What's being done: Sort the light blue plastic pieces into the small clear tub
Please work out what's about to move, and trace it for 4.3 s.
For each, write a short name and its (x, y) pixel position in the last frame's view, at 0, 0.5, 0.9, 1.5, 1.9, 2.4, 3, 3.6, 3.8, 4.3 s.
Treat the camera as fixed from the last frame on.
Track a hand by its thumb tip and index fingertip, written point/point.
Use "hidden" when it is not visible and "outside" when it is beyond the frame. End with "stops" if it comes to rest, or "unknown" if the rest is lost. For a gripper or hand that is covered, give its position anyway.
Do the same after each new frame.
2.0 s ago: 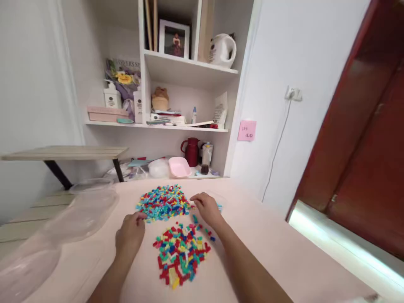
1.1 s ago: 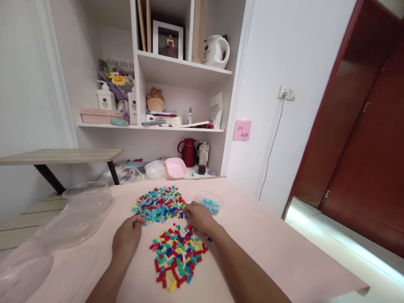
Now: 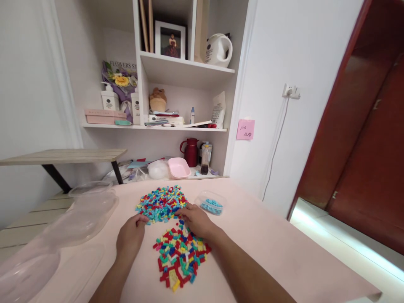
right hand: (185, 219)/(176, 215) (186, 218)/(179, 217) (188, 216)/(180, 217) (191, 218)/(182, 221) (192, 219)/(182, 222) (191, 218)/(182, 221) (187, 220)/(178, 221) (185, 222)/(179, 226) (185, 222)/(178, 227) (173, 228)/(170, 225)

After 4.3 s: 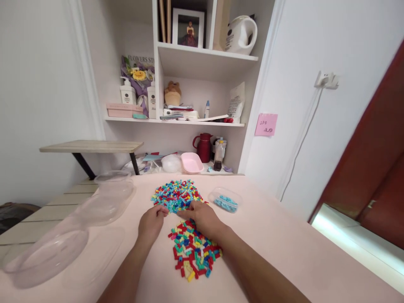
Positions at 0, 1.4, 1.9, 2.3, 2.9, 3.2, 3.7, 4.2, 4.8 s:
light blue plastic pieces: (176, 213) (203, 196) (229, 185) hidden hidden hidden hidden hidden hidden
right hand: (187, 219)/(184, 217) (207, 198)/(203, 197) (232, 187)/(228, 184) (226, 187)/(220, 182) (201, 207)/(193, 204) (203, 207)/(195, 202) (204, 209)/(195, 209) (207, 206)/(198, 203) (206, 207)/(199, 204)

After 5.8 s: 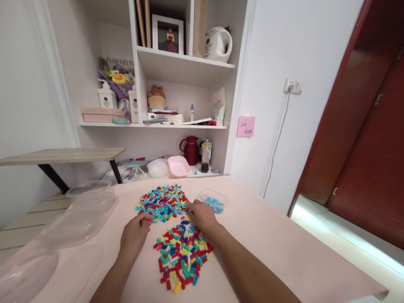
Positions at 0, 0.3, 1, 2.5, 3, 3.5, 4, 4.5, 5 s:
light blue plastic pieces: hidden hidden (189, 211) (188, 213) (196, 199) hidden hidden hidden hidden
right hand: (191, 213)/(186, 213) (193, 215)/(188, 215) (193, 217)/(189, 217) (192, 217)/(189, 217) (198, 200)/(195, 199) (211, 191)/(207, 188) (188, 216)/(182, 220) (188, 213)/(181, 212) (188, 219)/(183, 216)

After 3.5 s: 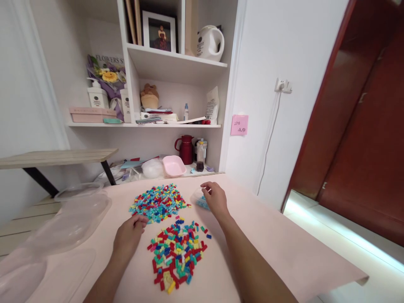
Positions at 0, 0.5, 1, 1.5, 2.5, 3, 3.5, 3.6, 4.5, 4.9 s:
light blue plastic pieces: hidden hidden hidden (178, 214) (178, 213) (204, 187) hidden hidden hidden hidden
left hand: (141, 224)/(147, 222) (140, 225)/(147, 224) (140, 225)/(148, 224) (140, 225)/(147, 224) (140, 226)/(148, 224) (140, 225)/(147, 223) (141, 225)/(147, 224) (142, 224)/(149, 224) (152, 227)/(161, 219) (152, 227)/(162, 216)
right hand: (205, 190)/(201, 188) (182, 216)/(176, 220) (182, 213)/(175, 212) (183, 219)/(178, 216) (184, 220)/(180, 219) (207, 187)/(203, 187) (188, 201)/(182, 202) (179, 213)/(171, 213) stops

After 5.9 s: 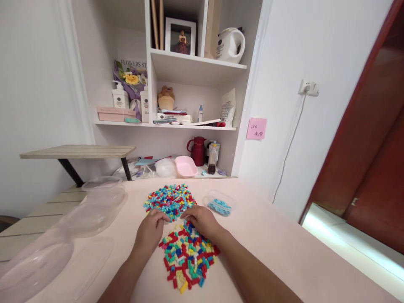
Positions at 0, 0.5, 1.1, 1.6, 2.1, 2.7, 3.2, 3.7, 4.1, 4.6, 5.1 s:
light blue plastic pieces: hidden (186, 217) (185, 218) (186, 217) (212, 192) hidden hidden hidden hidden hidden hidden
light blue plastic piece: hidden hidden hidden hidden hidden hidden hidden (186, 215) (184, 217) (202, 195) hidden
right hand: (189, 218)/(181, 219) (191, 219)/(187, 222) (188, 218)/(186, 221) (188, 216)/(187, 221) (214, 190)/(212, 193) (194, 208)/(186, 206) (186, 219)/(179, 219) (192, 214)/(186, 214) (189, 218)/(183, 218) (204, 196)/(202, 196) (203, 200)/(196, 197)

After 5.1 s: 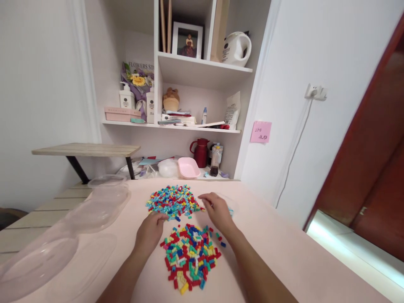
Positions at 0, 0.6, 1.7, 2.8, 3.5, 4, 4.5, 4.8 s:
light blue plastic pieces: hidden hidden (176, 222) (176, 222) (185, 216) (220, 196) hidden hidden
left hand: (160, 220)/(168, 219) (168, 225)/(178, 222) (163, 220)/(171, 221) (160, 219)/(169, 221) (159, 218)/(167, 217) (155, 216)/(163, 214) (157, 217)/(165, 216) (156, 218)/(164, 219)
right hand: (205, 201)/(198, 198) (188, 222)/(183, 225) (189, 222)/(182, 222) (186, 218)/(177, 215) (190, 218)/(186, 219) (223, 195)/(219, 196) (195, 210)/(188, 207) (187, 220)/(178, 215)

